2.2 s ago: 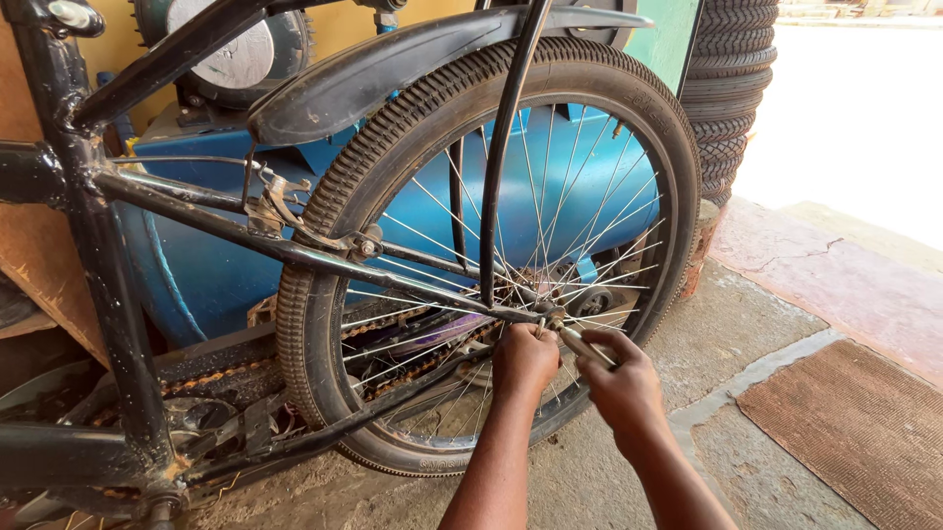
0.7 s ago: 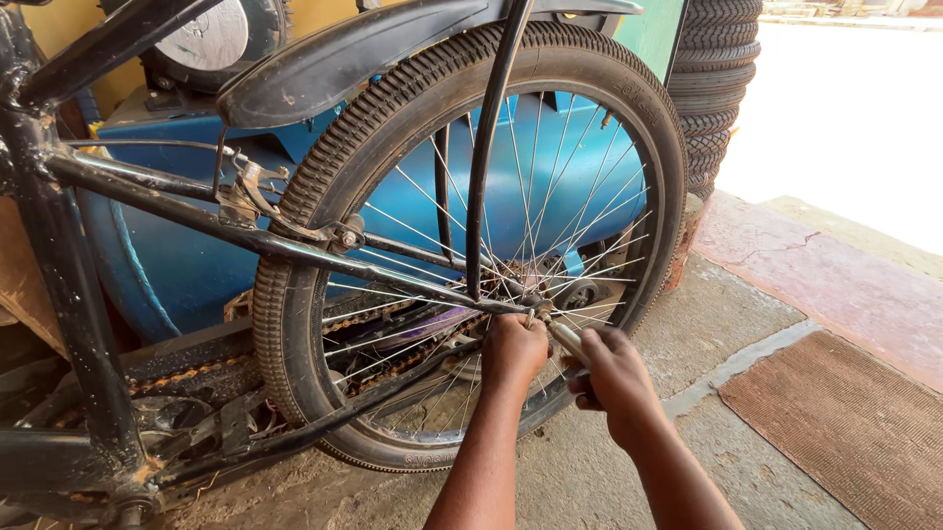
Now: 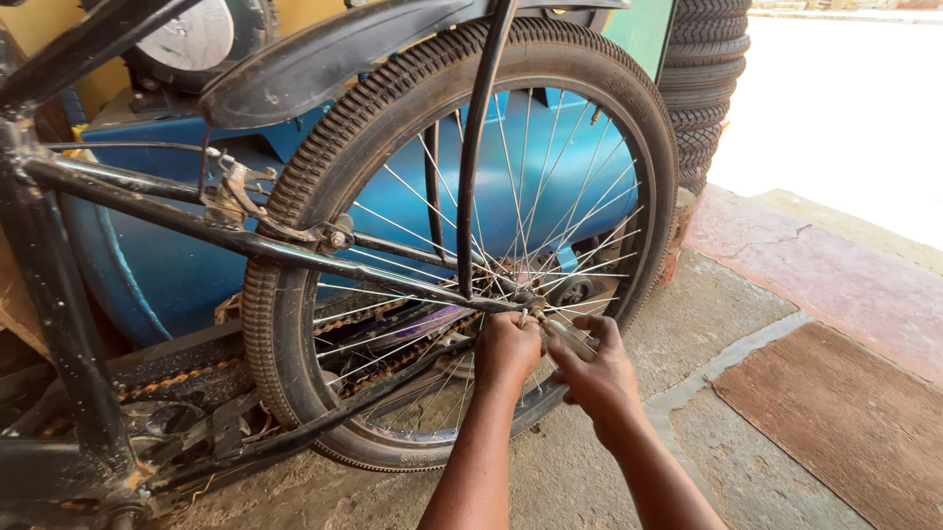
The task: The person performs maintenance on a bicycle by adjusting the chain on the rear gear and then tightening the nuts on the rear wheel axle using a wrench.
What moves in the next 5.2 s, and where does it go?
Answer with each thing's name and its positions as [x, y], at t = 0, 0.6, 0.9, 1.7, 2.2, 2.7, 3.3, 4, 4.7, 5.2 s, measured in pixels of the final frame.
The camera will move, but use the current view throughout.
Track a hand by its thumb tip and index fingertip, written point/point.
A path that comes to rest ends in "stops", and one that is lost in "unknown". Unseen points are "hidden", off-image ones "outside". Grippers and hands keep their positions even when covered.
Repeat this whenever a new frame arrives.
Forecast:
metal hand tool: [569, 339] [553, 369] [572, 503] hidden hidden hidden hidden hidden hidden hidden
open-ended steel wrench: hidden hidden hidden [597, 288] [588, 289] [579, 277] [585, 270] [562, 257] [557, 288] [569, 280]
left hand: [533, 323]/[534, 332] [531, 312]/[537, 336] [532, 291]/[539, 313] [579, 255]/[567, 256] [567, 268]/[564, 262] [577, 283]/[572, 277] [576, 285]/[570, 267] [562, 278]/[554, 248] [418, 386]/[391, 378] [420, 381]/[396, 369]
right hand: [568, 338]/[573, 331] [567, 351]/[567, 349] [568, 471]/[571, 480] [604, 287]/[591, 289] [594, 288]/[581, 289] [634, 289]/[616, 294] [649, 208]/[627, 220] [616, 190]/[581, 207] [567, 204]/[556, 228] [610, 210]/[594, 219]

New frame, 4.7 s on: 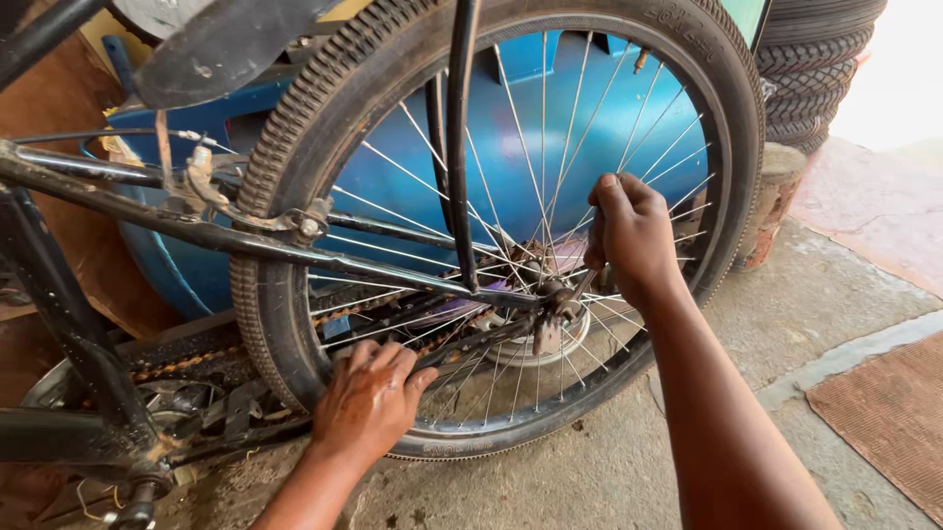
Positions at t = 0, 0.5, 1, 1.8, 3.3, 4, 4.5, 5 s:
open-ended steel wrench: [588, 277] [606, 267] [622, 301] [606, 295] hidden [706, 468] [599, 395] [573, 325]
left hand: [432, 377]/[408, 365] [433, 372]/[412, 356] [435, 371]/[414, 362] [432, 371]/[416, 356] [434, 369]/[415, 355] [434, 374]/[406, 359] [404, 357]/[382, 339] [310, 352]/[262, 339]
right hand: [603, 175]/[590, 205] [662, 181]/[641, 193] [692, 272]/[684, 273] [674, 219]/[656, 239] [568, 309]/[571, 303] [695, 484]/[722, 468] [594, 410]/[593, 394] [554, 326]/[551, 317]

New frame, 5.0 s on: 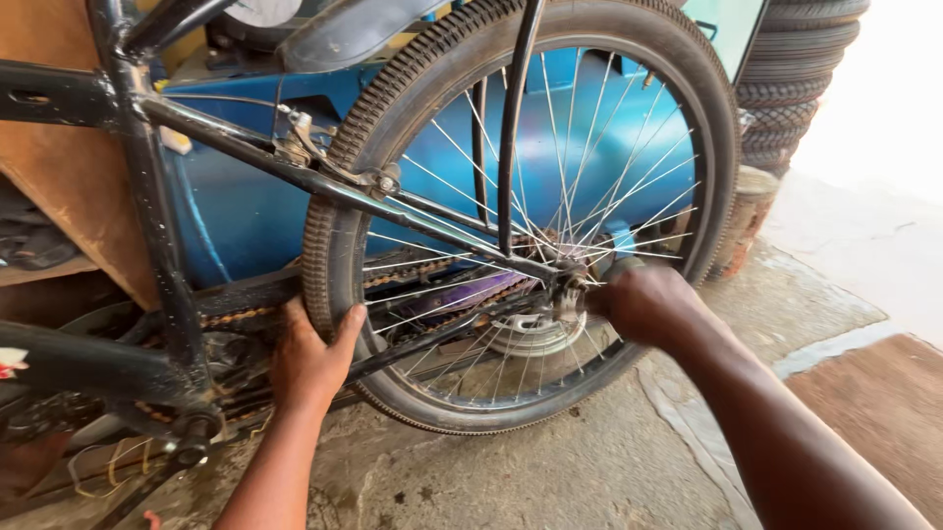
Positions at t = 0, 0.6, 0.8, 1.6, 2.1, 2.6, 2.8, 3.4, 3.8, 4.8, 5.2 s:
open-ended steel wrench: [592, 299] [624, 296] [626, 266] [589, 291] [608, 305] [610, 267] [617, 284] [616, 267] [593, 255] hidden hidden
right hand: [577, 298]/[572, 293] [609, 312]/[614, 315] [632, 288]/[624, 283] [576, 294]/[598, 297] [603, 307]/[599, 315] [608, 271]/[594, 274] [610, 282]/[610, 285] [607, 280]/[614, 265] [585, 225]/[578, 214] [581, 270]/[600, 285] [584, 273]/[600, 289]

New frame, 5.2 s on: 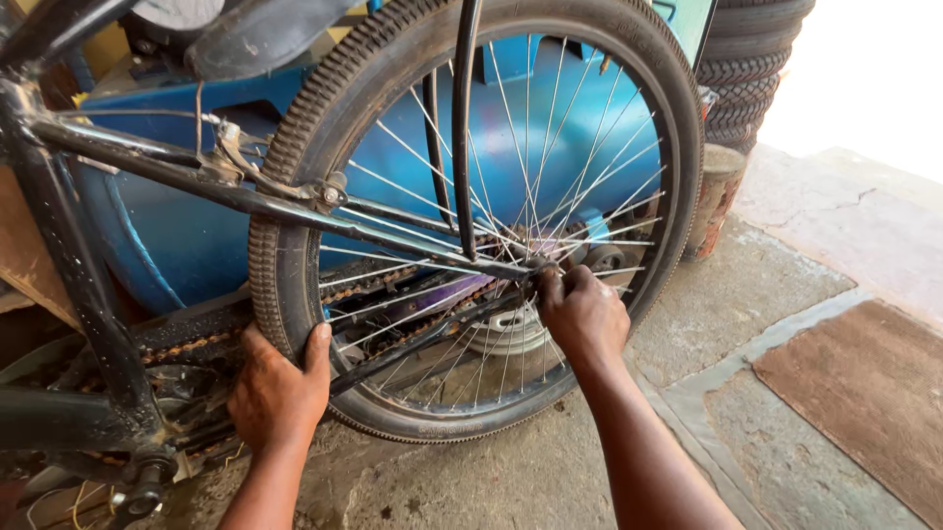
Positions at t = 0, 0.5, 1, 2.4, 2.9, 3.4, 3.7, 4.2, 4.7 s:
right hand: [549, 271]/[567, 286] [554, 279]/[562, 266] [551, 299]/[545, 282] [549, 273]/[565, 275] [546, 296]/[571, 278] [557, 271]/[561, 277] [555, 286]/[560, 280] [558, 278]/[546, 283] [551, 278]/[549, 283]

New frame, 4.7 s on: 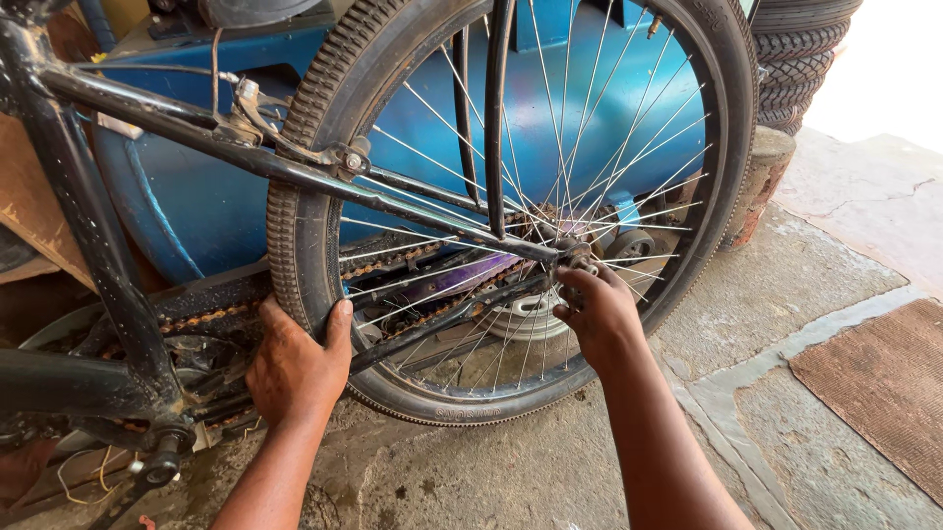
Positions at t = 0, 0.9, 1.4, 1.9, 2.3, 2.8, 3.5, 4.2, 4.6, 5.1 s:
small dark metal axle bracket: [573, 287] [572, 282] [580, 281] [580, 275] [575, 275] [570, 274] [576, 274] [578, 271] [578, 276] [581, 266]
left hand: [344, 308]/[282, 304] [344, 308]/[279, 302] [347, 310]/[279, 306] [349, 306]/[279, 282] [541, 311]/[507, 261] [544, 288]/[505, 261] [559, 287]/[509, 281] stops
right hand: [578, 258]/[575, 264] [607, 270]/[574, 277] [608, 274]/[584, 282] [598, 269]/[580, 286] [592, 275]/[575, 284] [586, 278]/[571, 284] [591, 281]/[579, 286] [594, 279]/[580, 282] [586, 275]/[602, 262] [576, 263]/[585, 260]

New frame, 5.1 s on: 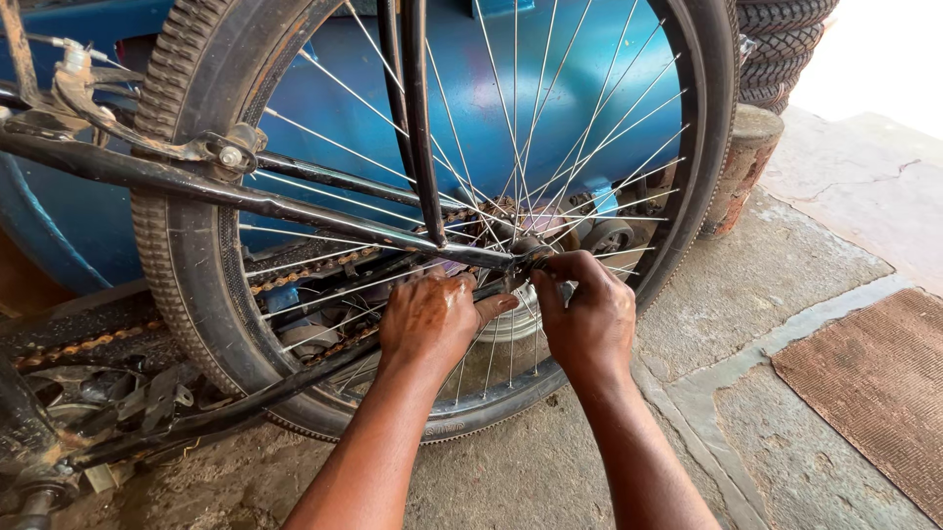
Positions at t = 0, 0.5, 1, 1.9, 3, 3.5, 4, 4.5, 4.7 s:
right hand: [539, 273]/[551, 269] [522, 299]/[568, 260] [555, 278]/[563, 259] [544, 303]/[540, 303] [555, 287]/[586, 266] [549, 276]/[556, 267] [551, 274]/[563, 266] [548, 270]/[555, 270] [560, 273]/[564, 260]

